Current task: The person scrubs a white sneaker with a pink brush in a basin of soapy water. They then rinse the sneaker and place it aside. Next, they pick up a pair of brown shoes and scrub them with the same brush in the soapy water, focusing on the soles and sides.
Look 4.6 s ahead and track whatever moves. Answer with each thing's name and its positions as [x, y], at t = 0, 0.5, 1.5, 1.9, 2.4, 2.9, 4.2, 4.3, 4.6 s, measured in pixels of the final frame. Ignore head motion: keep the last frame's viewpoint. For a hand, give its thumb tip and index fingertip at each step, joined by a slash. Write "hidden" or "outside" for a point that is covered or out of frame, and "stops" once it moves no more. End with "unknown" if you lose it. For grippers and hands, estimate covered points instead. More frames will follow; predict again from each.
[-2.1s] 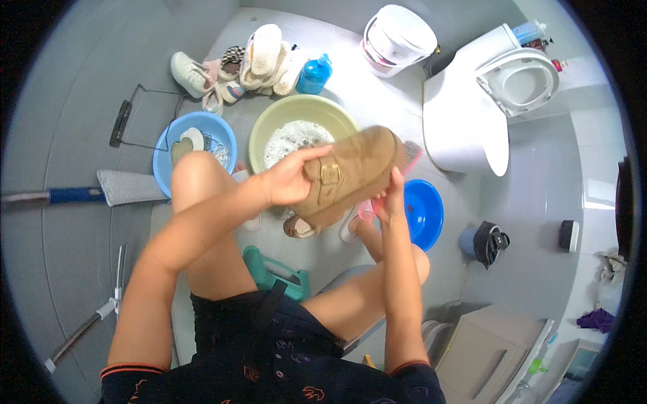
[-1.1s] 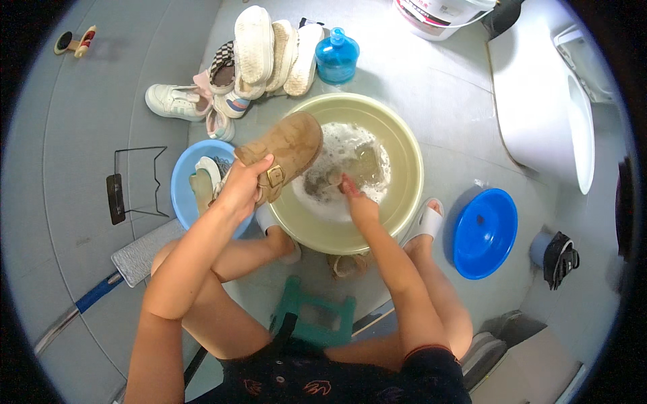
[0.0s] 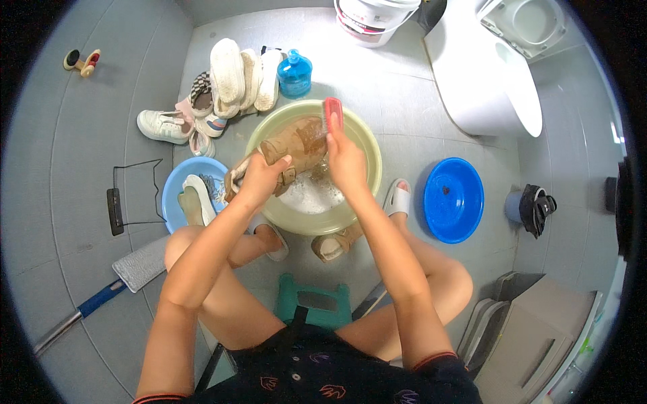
brown suede buckle boot: [291, 147] [301, 141] [276, 124] [277, 126] [281, 123] [317, 117] [300, 137] [296, 138] [277, 124]
pink scrub brush: [333, 119] [353, 117] [365, 112] [318, 130] [317, 136] [313, 148] [361, 122] [356, 134] [342, 180]
left hand: [287, 156]/[289, 146] [288, 141]/[290, 131] [296, 162]/[295, 157] [290, 166]/[295, 157] [299, 159]/[302, 151] [282, 125]/[302, 120] [272, 130]/[287, 127] [268, 129]/[282, 126] [248, 119]/[266, 115]
right hand: [322, 145]/[324, 123] [337, 144]/[344, 118] [352, 137]/[357, 111] [330, 161]/[328, 129] [332, 169]/[331, 136] [323, 175]/[324, 142] [351, 140]/[358, 119] [349, 149]/[354, 131] [334, 183]/[339, 176]

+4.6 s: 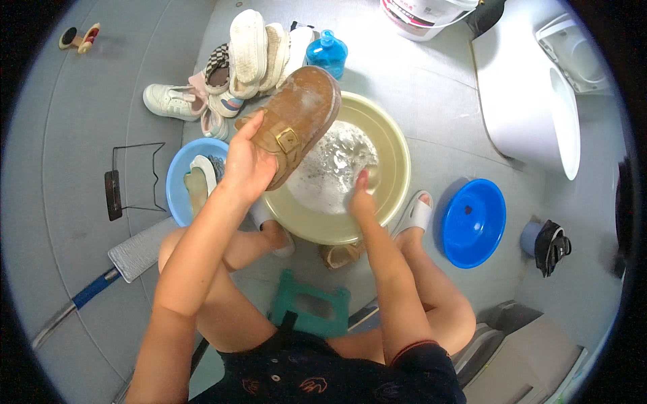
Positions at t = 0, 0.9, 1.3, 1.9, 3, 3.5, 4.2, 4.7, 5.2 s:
brown suede buckle boot: [296, 121] [323, 158] [323, 179] [330, 161] [343, 144] [344, 128] [353, 148] [346, 129] [350, 152]
pink scrub brush: [363, 181] [338, 154] [346, 142] [360, 148] [361, 179] [366, 217] [374, 166] [340, 223] [370, 231]
left hand: [260, 113]/[285, 108] [302, 119]/[346, 128] [318, 137]/[355, 151] [290, 115]/[337, 126] [308, 112]/[337, 117] [308, 109]/[345, 112] [321, 123]/[360, 130] [303, 109]/[341, 110] [296, 114]/[336, 121]
right hand: [354, 183]/[360, 175] [342, 183]/[342, 147] [346, 179]/[348, 144] [345, 191]/[349, 157] [348, 206]/[362, 178] [347, 244]/[366, 218] [349, 212]/[366, 176] [335, 242]/[358, 216] [376, 212]/[367, 207]

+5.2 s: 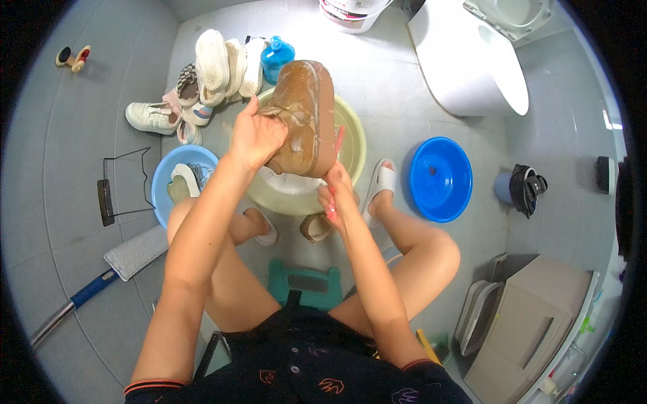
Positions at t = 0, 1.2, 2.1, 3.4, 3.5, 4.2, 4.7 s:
brown suede buckle boot: [304, 117] [271, 128] [287, 111] [288, 99] [296, 106] [309, 125] [311, 126]
pink scrub brush: [336, 182] [329, 151] [333, 135] [306, 127] [315, 108] [335, 122] [332, 104]
left hand: [258, 94]/[289, 95] [255, 124]/[257, 119] [279, 116]/[279, 103] [289, 108]/[293, 92] [287, 105]/[293, 93] [287, 107]/[292, 103] [288, 109]/[298, 107]
right hand: [336, 162]/[329, 164] [317, 162]/[332, 156] [328, 169]/[337, 138] [307, 158]/[316, 123] [311, 148]/[321, 113] [320, 159]/[334, 129] [323, 142]/[337, 110]

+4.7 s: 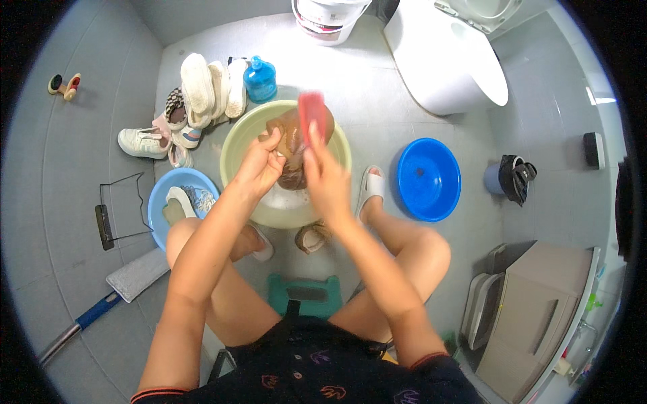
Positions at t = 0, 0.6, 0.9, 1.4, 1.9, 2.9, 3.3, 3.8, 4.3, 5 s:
brown suede buckle boot: [295, 141] [287, 147] [295, 147] [281, 129] [268, 116] [287, 140] [277, 124] [277, 140] [274, 120] [281, 137]
pink scrub brush: [312, 119] [336, 130] [338, 127] [337, 136] [306, 169] [301, 104] [287, 148] [305, 121] [293, 152] [351, 147]
left hand: [272, 128]/[281, 124] [261, 130]/[275, 127] [273, 114]/[296, 125] [277, 138]/[278, 133] [273, 128]/[274, 118] [289, 146]/[291, 143] [254, 112]/[271, 113] [247, 119]/[263, 122] [241, 117]/[257, 115] [231, 119]/[242, 121]
right hand: [307, 156]/[317, 124] [302, 156]/[313, 138] [305, 147]/[317, 134] [317, 154]/[323, 155] [310, 188]/[308, 167] [307, 142]/[303, 111] [295, 180]/[292, 144] [297, 173]/[301, 139] [293, 187]/[297, 151] [337, 166]/[340, 159]

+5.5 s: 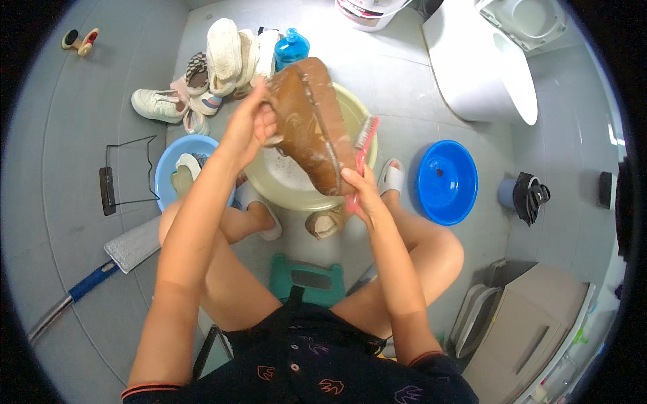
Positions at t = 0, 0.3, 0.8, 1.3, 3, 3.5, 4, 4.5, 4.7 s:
brown suede buckle boot: [312, 123] [310, 128] [305, 116] [311, 117] [324, 121] [262, 108] [227, 104] [225, 116] [225, 115]
pink scrub brush: [363, 154] [360, 149] [348, 149] [336, 116] [396, 160] [367, 128] [355, 134] stops
left hand: [268, 88]/[282, 97] [301, 111]/[303, 114] [305, 126]/[301, 103] [309, 111]/[313, 105] [294, 97]/[295, 98] [227, 97]/[234, 98] [199, 103]/[201, 103] [201, 107]/[203, 107] [224, 101]/[215, 101]
right hand: [342, 171]/[338, 157] [348, 161]/[347, 154] [354, 180]/[356, 142] [344, 150]/[344, 117] [373, 176]/[380, 173] [356, 148]/[361, 147] [345, 158]/[352, 157] stops

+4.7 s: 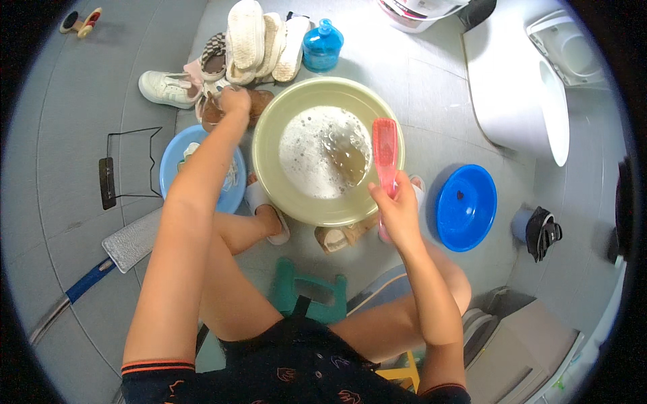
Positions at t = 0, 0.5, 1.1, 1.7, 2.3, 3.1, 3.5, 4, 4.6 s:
brown suede buckle boot: [342, 234] [347, 233] [351, 234] [281, 172] [251, 113] [330, 150] [338, 148] [334, 146] [344, 135]
pink scrub brush: [385, 160] [416, 172] [430, 179] [350, 157] [344, 169] [360, 144] [410, 114] [403, 106] [430, 96]
left hand: [242, 90]/[231, 89] [359, 250]/[348, 242] [340, 232]/[335, 234] [254, 183]/[269, 171] [215, 117]/[234, 111] [322, 134]/[326, 125] [324, 128]/[327, 119] [311, 123]/[321, 121] [315, 114]/[328, 112]
right hand: [371, 184]/[379, 182] [399, 192]/[406, 190] [415, 186]/[417, 182] [354, 176]/[359, 155] [340, 177]/[345, 162] [370, 181]/[378, 137] [395, 148]/[408, 111] [390, 147]/[399, 110] [418, 121]/[442, 94]

